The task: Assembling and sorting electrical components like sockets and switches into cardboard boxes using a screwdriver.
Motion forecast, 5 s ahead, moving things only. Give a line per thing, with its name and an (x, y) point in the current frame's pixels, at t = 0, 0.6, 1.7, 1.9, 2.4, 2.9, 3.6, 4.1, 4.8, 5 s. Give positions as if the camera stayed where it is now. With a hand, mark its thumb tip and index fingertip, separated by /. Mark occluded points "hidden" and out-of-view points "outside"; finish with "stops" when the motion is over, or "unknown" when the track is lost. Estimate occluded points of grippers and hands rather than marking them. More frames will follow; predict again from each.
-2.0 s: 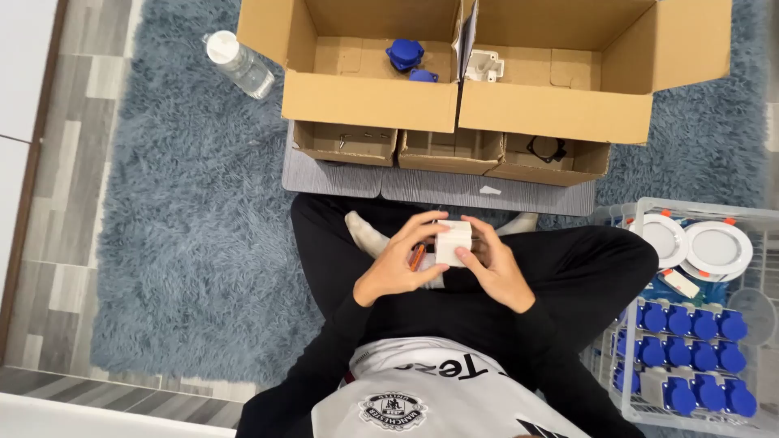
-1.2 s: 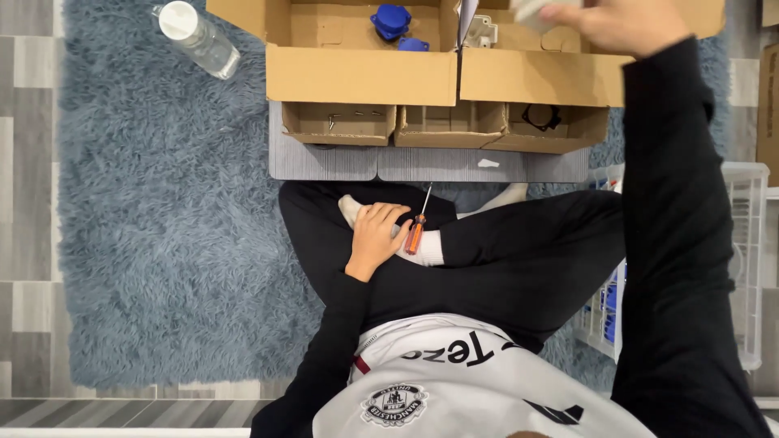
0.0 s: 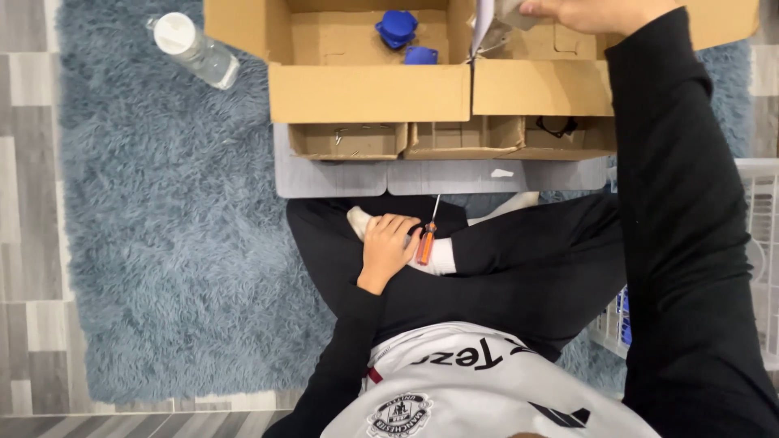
white plastic socket housing: (509, 29) (512, 39) (492, 68) stops
white socket with blue cap: (722, 382) (722, 382) (722, 382) (722, 382) (722, 382) (737, 366) (765, 395) (639, 342) (495, 262) (492, 258)
left hand: (417, 228)/(417, 221) (417, 212)/(417, 208) (420, 214)/(420, 211) (425, 220)/(422, 215) (443, 249)/(432, 218) (450, 248)/(439, 226) (457, 262)/(449, 241) (435, 253)/(434, 238) (461, 237)/(467, 217) (461, 231)/(469, 216)

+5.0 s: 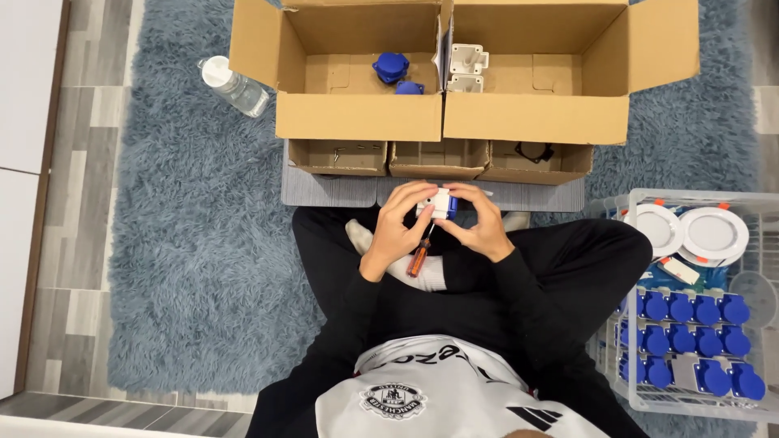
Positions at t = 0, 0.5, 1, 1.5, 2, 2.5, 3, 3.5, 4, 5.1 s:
left hand: (433, 206)/(439, 191) (444, 200)/(422, 204) (427, 204)/(426, 192) (446, 200)/(432, 188) (423, 207)/(435, 193) (435, 203)/(429, 191) (434, 202)/(440, 192) (439, 198)/(439, 190) (445, 160)/(447, 161) (451, 210)/(450, 196)
right hand: (436, 219)/(449, 194) (436, 219)/(448, 193) (435, 219)/(449, 193) (435, 218)/(449, 193) (435, 221)/(448, 194) (436, 217)/(449, 190) (435, 216)/(448, 190) (435, 216)/(450, 190) (434, 216)/(449, 190) (413, 282)/(414, 258)

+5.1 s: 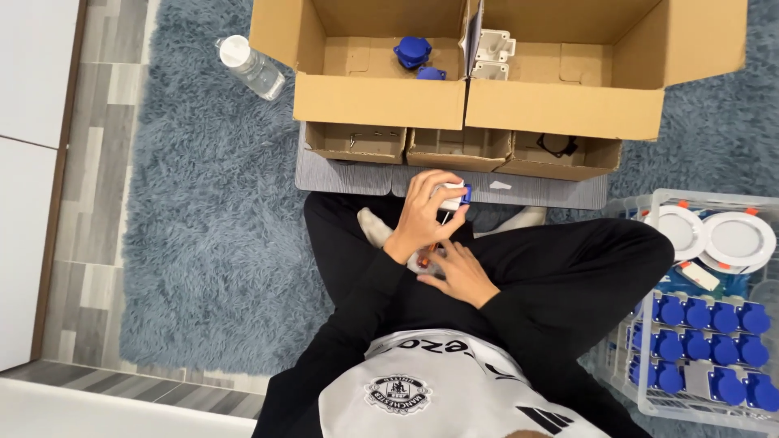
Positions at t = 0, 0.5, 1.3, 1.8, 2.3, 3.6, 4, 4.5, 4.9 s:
orange-handled screwdriver: (428, 252) (478, 237) (556, 231) (547, 224) (547, 221) (541, 224) (542, 221) (543, 226) (546, 220)
right hand: (422, 276)/(425, 252) (474, 251)/(472, 238) (601, 241)/(606, 232) (591, 231)/(598, 224) (591, 228)/(596, 221) (566, 242)/(575, 224) (579, 223)/(582, 205) (579, 218)/(570, 211) (578, 233)/(588, 209)

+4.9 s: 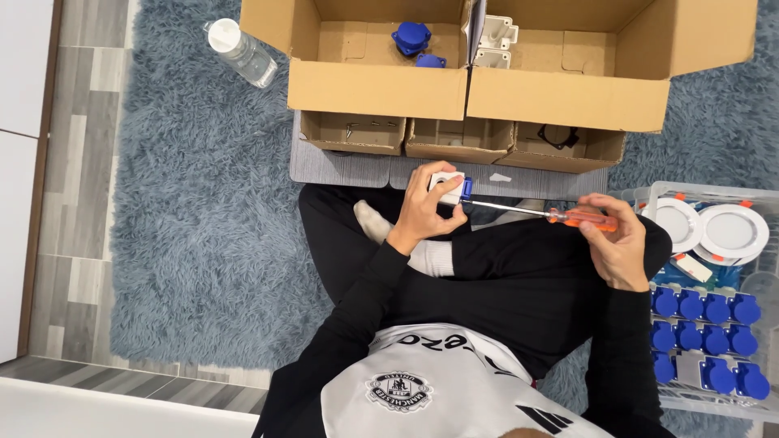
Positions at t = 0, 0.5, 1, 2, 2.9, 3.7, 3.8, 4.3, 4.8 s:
left hand: (459, 205)/(461, 177) (459, 206)/(462, 178) (461, 205)/(463, 177) (461, 205)/(462, 179) (461, 205)/(461, 177) (460, 205)/(460, 177) (460, 204)/(460, 177) (462, 202)/(459, 175) (465, 197)/(472, 188)
right hand: (580, 228)/(591, 203) (583, 225)/(588, 207) (589, 212)/(580, 207) (581, 226)/(582, 206) (592, 210)/(579, 206) (586, 222)/(586, 208) (584, 228)/(590, 208) (585, 218)/(577, 214) (591, 221)/(583, 215)

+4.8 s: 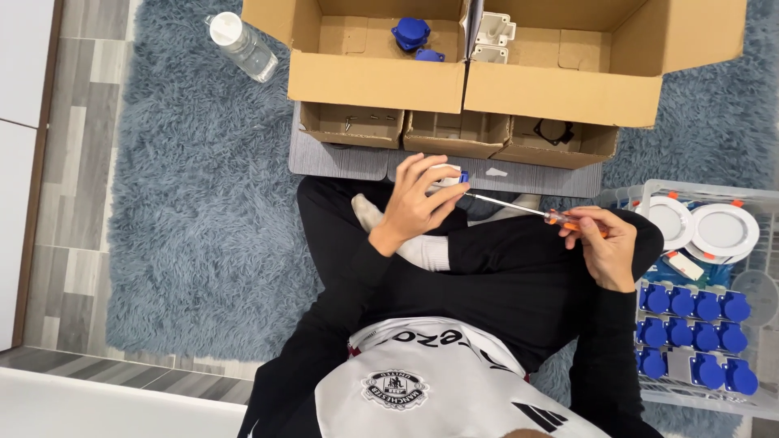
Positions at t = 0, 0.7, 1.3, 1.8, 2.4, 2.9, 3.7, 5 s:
orange-handled screwdriver: (545, 215) (564, 218) (552, 209) (550, 215) (542, 214) stops
left hand: (458, 193)/(465, 184) (393, 132)/(387, 137) (459, 200)/(459, 163) (446, 198)/(459, 184) (461, 196)/(463, 184) stops
right hand: (582, 219)/(574, 213) (602, 226)/(593, 215) (596, 223)/(592, 211) (598, 223)/(592, 215) (591, 219)/(583, 210) (592, 217)/(583, 209) (585, 214)/(571, 212) (579, 211)/(563, 205)

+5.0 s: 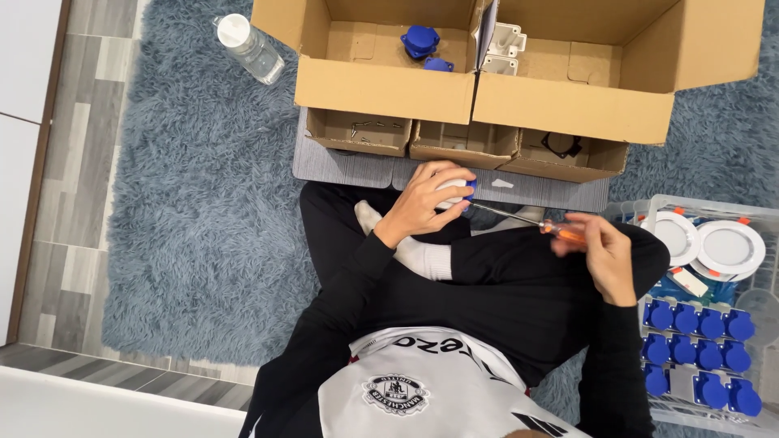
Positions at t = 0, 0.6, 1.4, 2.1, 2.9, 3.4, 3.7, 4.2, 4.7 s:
right hand: (585, 223)/(569, 216) (580, 225)/(567, 218) (588, 222)/(569, 216) (590, 219)/(571, 221) (585, 228)/(580, 220) (597, 219)/(574, 219) (586, 236)/(590, 223) (586, 231)/(582, 221) (593, 224)/(575, 220)

